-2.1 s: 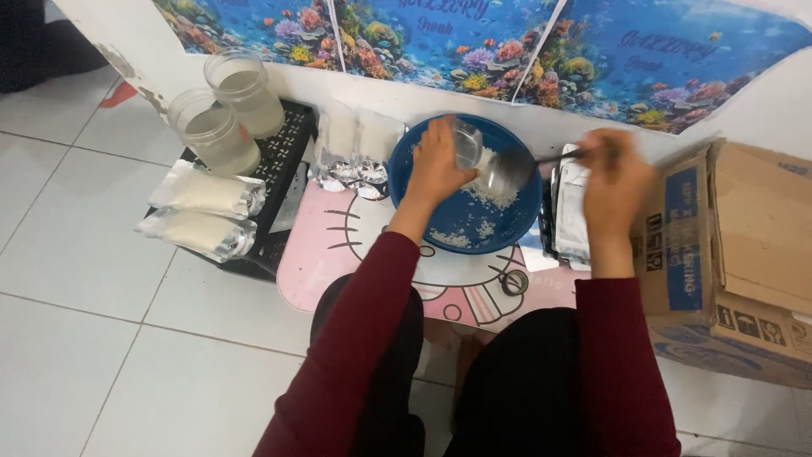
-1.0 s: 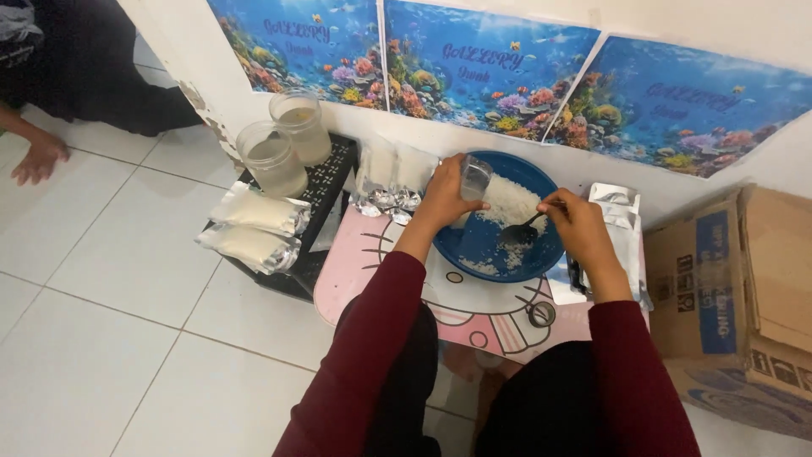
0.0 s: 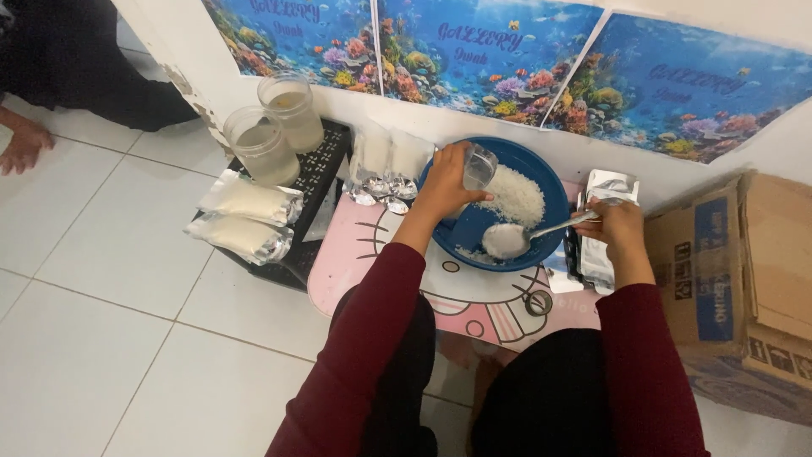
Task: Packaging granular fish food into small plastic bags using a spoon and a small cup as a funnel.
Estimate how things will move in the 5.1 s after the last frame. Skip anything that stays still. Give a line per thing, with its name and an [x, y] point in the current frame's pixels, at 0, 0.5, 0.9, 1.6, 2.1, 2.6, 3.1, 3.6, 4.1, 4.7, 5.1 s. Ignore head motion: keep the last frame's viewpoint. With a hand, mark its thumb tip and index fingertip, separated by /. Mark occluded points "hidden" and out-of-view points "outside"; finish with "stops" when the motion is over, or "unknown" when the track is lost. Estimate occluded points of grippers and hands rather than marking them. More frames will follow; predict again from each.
metal spoon: [538, 232] [590, 184] [594, 162] [553, 159] [525, 197] [505, 216] [528, 217] [492, 216] [530, 212] [540, 223] [584, 190]
clear plastic foil pouch: [476, 171] [485, 171] [497, 174] [497, 175] [477, 165] [476, 166] [482, 168] [477, 167] [478, 171] [478, 172] [487, 172]
left hand: [491, 198]/[470, 146] [499, 199]/[477, 144] [508, 201]/[489, 144] [506, 198]/[485, 149] [490, 184]/[465, 141] [486, 185]/[464, 143] [490, 187]/[476, 145] [484, 184]/[472, 143] [487, 192]/[474, 144] [488, 196]/[471, 143] [496, 190]/[480, 145]
right hand: [598, 196]/[593, 206] [673, 185]/[662, 185] [683, 158]/[682, 159] [587, 153]/[580, 158] [536, 184]/[529, 183] [523, 202]/[511, 199] [549, 203]/[538, 199] [512, 226]/[503, 219] [553, 202]/[549, 198] [597, 196]/[590, 199] [666, 185]/[652, 187]

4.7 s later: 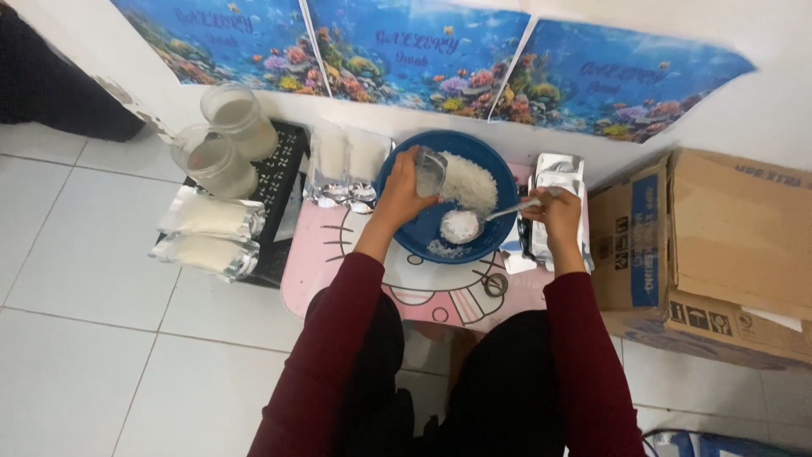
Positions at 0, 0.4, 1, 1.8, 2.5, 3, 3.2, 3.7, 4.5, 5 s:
metal spoon: [492, 216] [528, 185] [524, 170] [505, 172] [502, 175] [503, 174] [525, 167] [477, 198] [461, 200] [479, 203]
clear plastic foil pouch: [429, 176] [437, 177] [441, 181] [440, 181] [439, 182] [438, 183] [436, 180] [414, 175] stops
left hand: [440, 199]/[419, 149] [447, 193]/[427, 151] [453, 200]/[430, 154] [454, 199]/[431, 155] [453, 201]/[430, 155] [453, 200]/[430, 155] [448, 199]/[424, 152] [439, 195]/[404, 142] stops
right hand: [542, 187]/[536, 191] [600, 177]/[588, 180] [592, 178]/[571, 177] [564, 185]/[543, 185] [547, 189]/[530, 186] [554, 188]/[538, 185] [585, 180]/[562, 177] [489, 192]/[479, 188] [474, 203]/[464, 200] [489, 197]/[479, 193]

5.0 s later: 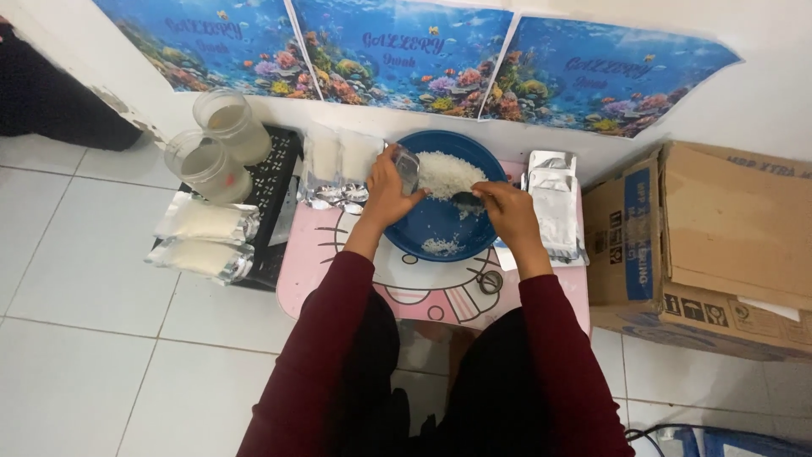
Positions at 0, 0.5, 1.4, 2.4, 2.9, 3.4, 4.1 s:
metal spoon: [473, 198] [480, 207] [465, 213] [517, 168] [505, 160] [494, 157] [465, 187]
clear plastic foil pouch: [406, 173] [406, 173] [405, 172] [415, 175] [426, 177] [425, 173] [411, 163]
left hand: [429, 188]/[396, 144] [421, 194]/[398, 144] [417, 194]/[395, 143] [432, 200]/[407, 145] [443, 201]/[417, 148] [442, 197]/[414, 146] [426, 185]/[401, 124]
right hand: [483, 192]/[473, 188] [497, 180]/[493, 182] [487, 180]/[484, 184] [592, 169]/[575, 173] [573, 166]/[553, 166] [552, 175]/[533, 172] [471, 157]/[470, 166]

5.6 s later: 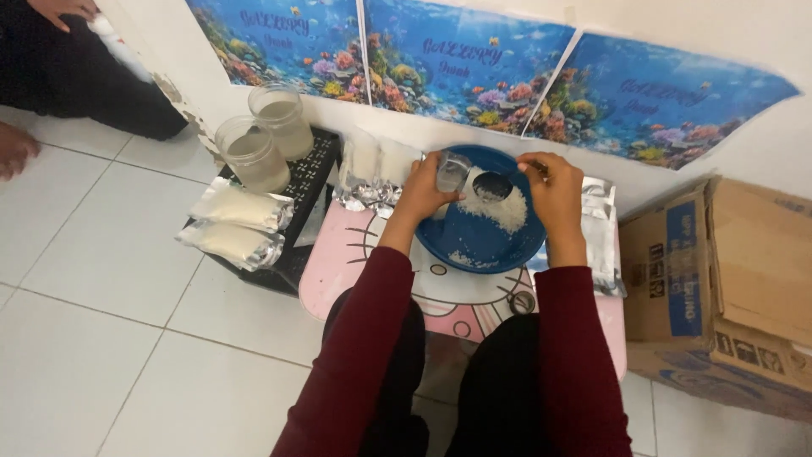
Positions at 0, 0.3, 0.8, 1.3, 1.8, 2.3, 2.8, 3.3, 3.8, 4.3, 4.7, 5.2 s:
metal spoon: [510, 179] [504, 183] [470, 175] [458, 159] [453, 173] [484, 180] [463, 181] [484, 184] [462, 168] [510, 212] [526, 204] [523, 210]
clear plastic foil pouch: [449, 179] [447, 175] [429, 167] [420, 168] [417, 172] [420, 171] [416, 170] [424, 175] [426, 179] [428, 174] [463, 179] [467, 179]
left hand: [462, 195]/[442, 155] [456, 194]/[442, 155] [442, 172]/[419, 141] [428, 173]/[413, 145] [423, 176]/[408, 147] [427, 177]/[411, 145] [422, 173]/[408, 142] [433, 183]/[420, 150] [435, 193]/[420, 158] [435, 188]/[421, 153] [471, 206]/[459, 157] [472, 200]/[466, 157]
right hand: [524, 163]/[519, 158] [515, 169]/[510, 167] [484, 159]/[480, 155] [469, 154]/[470, 154] [467, 173]/[468, 171] [516, 170]/[515, 171] [488, 178]/[487, 179] [526, 178]/[528, 179] [480, 171]/[481, 170] [536, 196]/[536, 197] [557, 188]/[560, 182] [548, 179]/[543, 179]

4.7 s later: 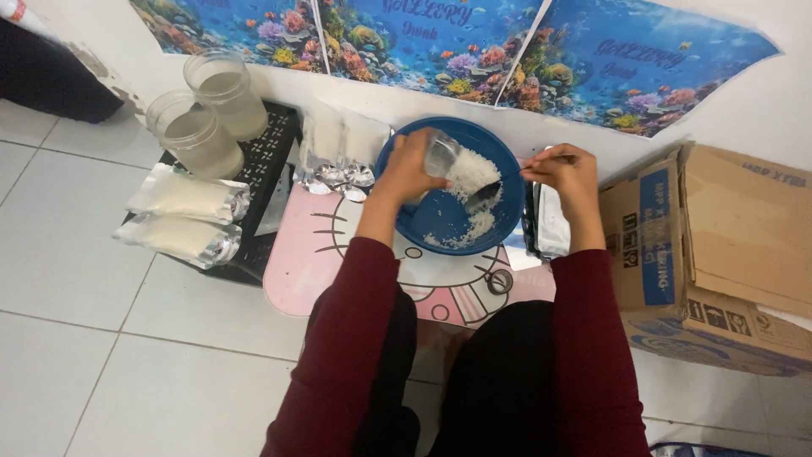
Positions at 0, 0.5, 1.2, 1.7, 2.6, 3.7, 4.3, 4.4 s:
metal spoon: [505, 182] [501, 188] [563, 160] [517, 135] [489, 135] [521, 164] [497, 188] [495, 191]
clear plastic foil pouch: [438, 157] [442, 158] [464, 166] [460, 157] [448, 158] [446, 160] stops
left hand: [447, 187]/[432, 134] [448, 180]/[440, 134] [464, 191]/[455, 139] [465, 179]/[443, 132] [457, 188]/[425, 130] [469, 186]/[421, 126] [446, 186]/[434, 136] [443, 186]/[430, 136]
right hand: [536, 164]/[539, 157] [526, 154]/[520, 155] [627, 153]/[626, 152] [565, 120]/[558, 120] [522, 130]/[507, 129] [549, 136]/[543, 141] [514, 158]/[511, 157] [522, 156]/[520, 157]

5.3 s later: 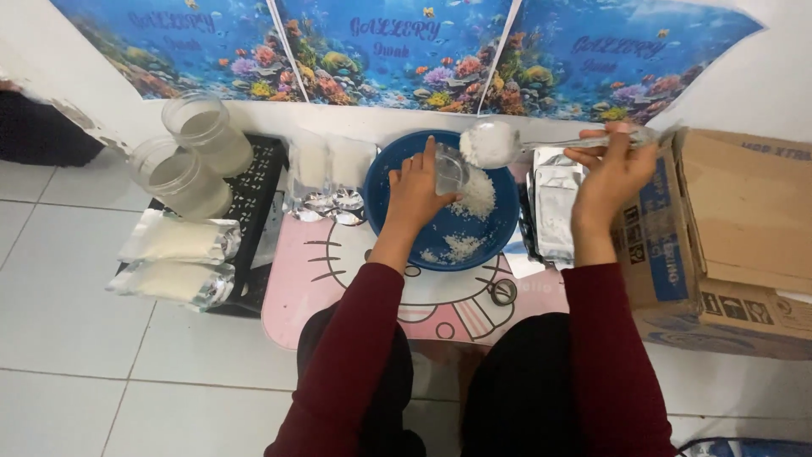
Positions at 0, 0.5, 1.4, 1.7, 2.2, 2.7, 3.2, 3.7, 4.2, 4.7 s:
metal spoon: [538, 145] [488, 144] [465, 155] [457, 163] [477, 143] [478, 177] [446, 174] [471, 207] [472, 210] [526, 181]
clear plastic foil pouch: [448, 173] [447, 172] [439, 175] [435, 184] [434, 184] [417, 163] [409, 170] [413, 169] [414, 169] [429, 171]
left hand: [459, 195]/[430, 139] [450, 195]/[427, 143] [442, 196]/[414, 153] [436, 196]/[414, 155] [431, 195]/[408, 152] [422, 184]/[396, 144] [416, 191]/[395, 150] [417, 191]/[397, 151] [420, 190]/[400, 152] [436, 195]/[413, 149]
right hand: [624, 127]/[613, 126] [518, 126]/[512, 127] [481, 131]/[475, 136] [457, 139]/[460, 139] [513, 116]/[504, 117] [504, 134]/[497, 137] [463, 154]/[460, 150] [495, 172]/[493, 169] [503, 171]/[501, 169] [586, 148]/[588, 144]

